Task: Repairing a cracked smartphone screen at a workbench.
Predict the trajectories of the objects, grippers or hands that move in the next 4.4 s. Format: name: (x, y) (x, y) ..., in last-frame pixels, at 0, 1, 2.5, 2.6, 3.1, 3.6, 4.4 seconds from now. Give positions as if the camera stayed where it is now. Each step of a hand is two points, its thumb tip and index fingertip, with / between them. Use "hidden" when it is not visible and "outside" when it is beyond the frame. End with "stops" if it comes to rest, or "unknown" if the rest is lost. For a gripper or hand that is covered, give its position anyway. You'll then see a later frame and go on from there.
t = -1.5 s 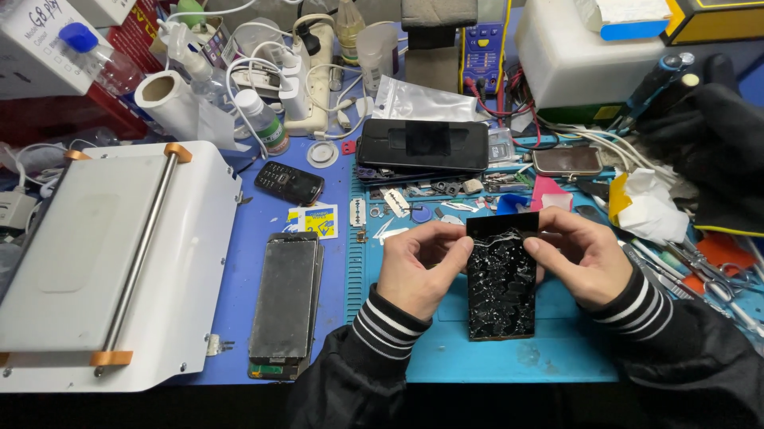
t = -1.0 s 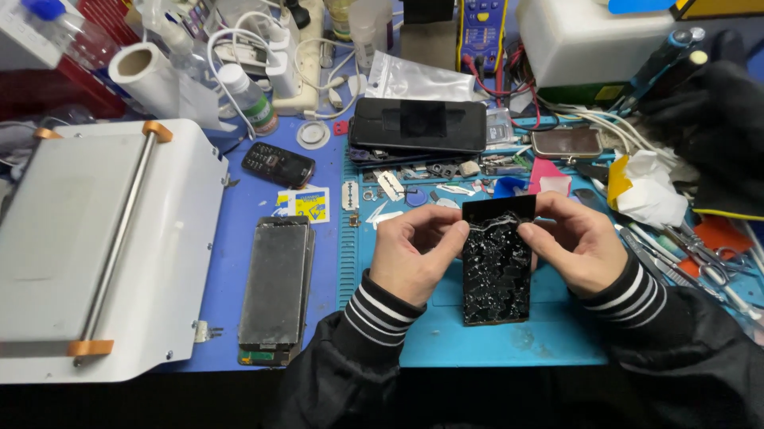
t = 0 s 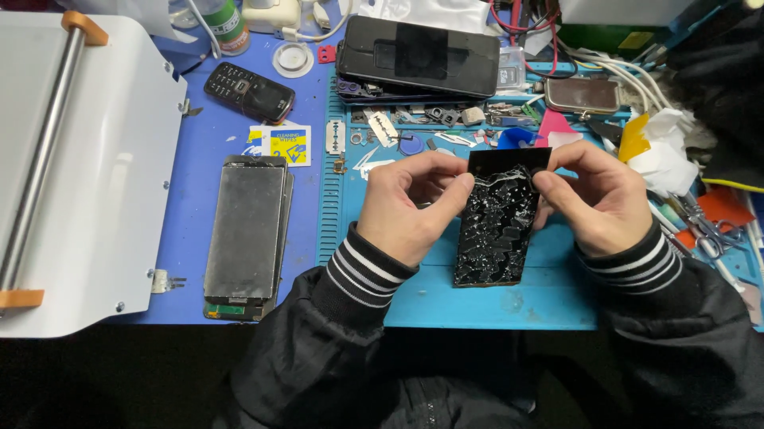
right hand: (540, 179)/(544, 173) (564, 176)/(559, 208) (542, 156)/(537, 172) (532, 169)/(530, 169) (531, 164)/(523, 166) (542, 164)/(533, 169) (522, 180)/(522, 162)

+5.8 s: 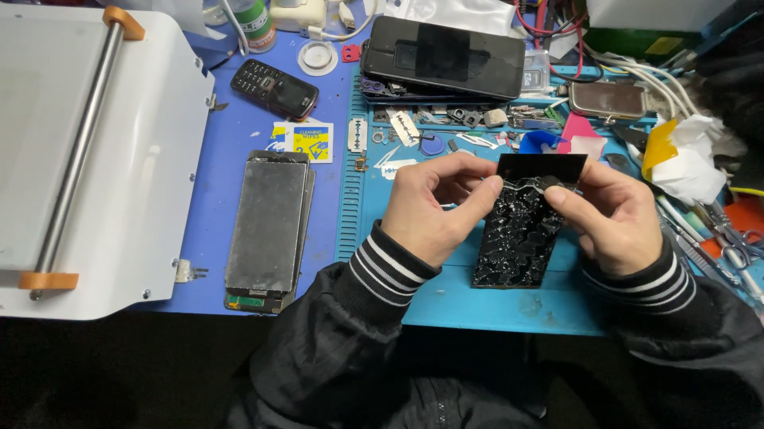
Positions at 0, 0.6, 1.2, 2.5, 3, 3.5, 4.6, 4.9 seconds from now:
cracked black phone screen panel: (524, 220) (525, 222) (525, 221) (536, 222) stops

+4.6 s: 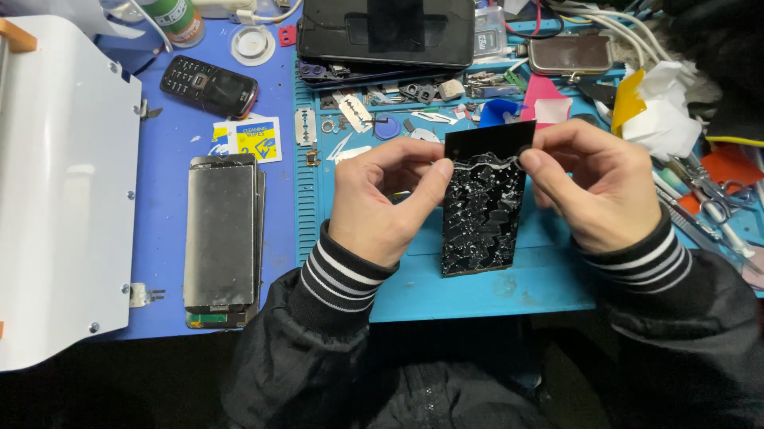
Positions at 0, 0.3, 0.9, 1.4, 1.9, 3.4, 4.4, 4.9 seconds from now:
left hand: (449, 166)/(450, 162) (449, 166)/(452, 164) (447, 166)/(452, 162) (445, 167)/(451, 163) (445, 170)/(449, 163) (431, 161)/(451, 179) (479, 171)/(466, 166) (479, 172)/(468, 167)
right hand: (523, 157)/(529, 157) (550, 157)/(533, 153) (542, 149)/(538, 168) (539, 144)/(530, 163) (531, 168)/(529, 164) (507, 169)/(504, 166) (504, 182)/(493, 148) (511, 185)/(504, 159)

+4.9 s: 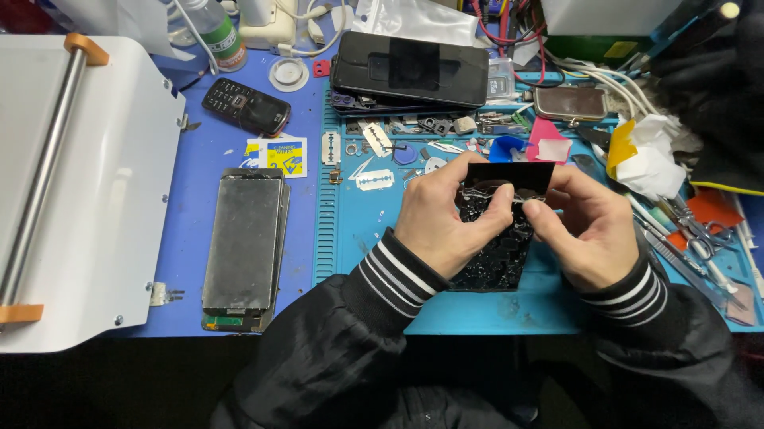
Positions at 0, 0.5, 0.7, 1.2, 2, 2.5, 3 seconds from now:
cracked black phone screen panel: (497, 228) (498, 229) (498, 228) (498, 227) (500, 229) (496, 228) (515, 222)
right hand: (529, 207)/(522, 184) (530, 210)/(518, 197) (534, 218)/(525, 188) (537, 208)/(533, 201) (530, 194)/(545, 216) (564, 219)/(545, 205) (675, 245)/(668, 232)

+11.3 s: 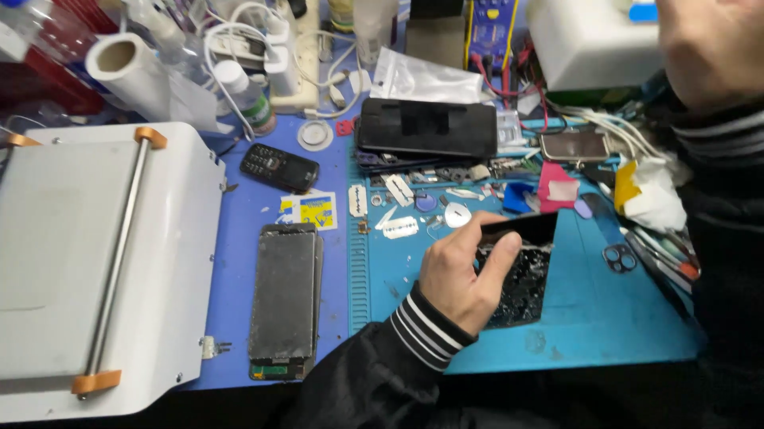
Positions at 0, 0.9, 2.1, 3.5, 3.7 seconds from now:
left hand: (513, 237)/(508, 233) (508, 241)/(502, 249) (507, 243)/(497, 252) (513, 243)/(508, 255) (505, 243)/(502, 253)
right hand: outside/(691, 30) (550, 253)/(541, 256) (552, 253)/(548, 252) (562, 239)/(540, 262) (557, 252)/(541, 266)

